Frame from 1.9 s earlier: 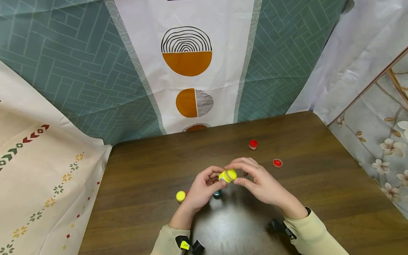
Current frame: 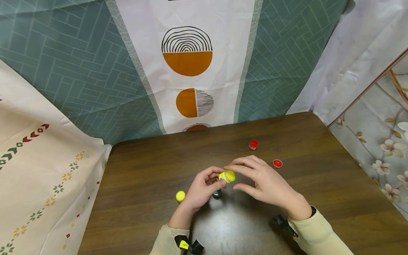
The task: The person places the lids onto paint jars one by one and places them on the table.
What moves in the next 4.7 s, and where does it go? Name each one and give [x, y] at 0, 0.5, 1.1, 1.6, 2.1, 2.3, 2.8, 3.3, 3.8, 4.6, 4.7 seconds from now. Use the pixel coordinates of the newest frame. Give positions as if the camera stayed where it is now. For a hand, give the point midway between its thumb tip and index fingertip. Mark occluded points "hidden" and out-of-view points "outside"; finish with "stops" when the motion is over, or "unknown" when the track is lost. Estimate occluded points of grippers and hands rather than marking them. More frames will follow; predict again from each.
yellow paint jar: [224, 177] [226, 182] [226, 182] [196, 174] [163, 192] [163, 194] stops
yellow jar lid: [230, 176] [232, 180] [232, 178] [197, 171] [163, 189] [163, 191] stops
red paint jar: [253, 145] [253, 145] [253, 145] [253, 145] [253, 145] [253, 145] [253, 145] [253, 145] [255, 145] [262, 161] [256, 165]
red jar lid: [277, 164] [277, 164] [277, 164] [277, 164] [277, 164] [277, 164] [277, 164] [277, 164] [280, 164] [282, 150] [273, 155]
left hand: [225, 179] [227, 185] [229, 185] [197, 175] [164, 191] [164, 193] [181, 166] [248, 147] [252, 144] [260, 161] [255, 165]
right hand: [229, 178] [229, 184] [231, 182] [240, 166] [264, 162] [269, 161] [278, 158] [275, 163] [273, 164] [272, 149] [267, 154]

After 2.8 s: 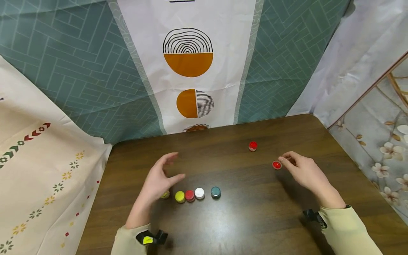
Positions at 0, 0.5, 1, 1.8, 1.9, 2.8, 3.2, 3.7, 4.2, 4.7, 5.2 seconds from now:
red paint jar: [253, 146] [253, 146] [255, 146] [261, 162] [255, 166] [235, 175] [237, 178] [238, 180] [238, 180] [239, 184] [235, 182]
red jar lid: [277, 165] [277, 165] [279, 166] [281, 151] [272, 156] [242, 173] [244, 177] [245, 178] [244, 179] [246, 179] [241, 180]
left hand: [181, 166] [248, 148] [252, 145] [259, 162] [254, 167] [235, 177] [238, 180] [238, 182] [237, 183] [241, 186] [237, 183]
right hand: [278, 159] [274, 165] [272, 165] [272, 151] [266, 156] [237, 175] [246, 176] [241, 181] stops

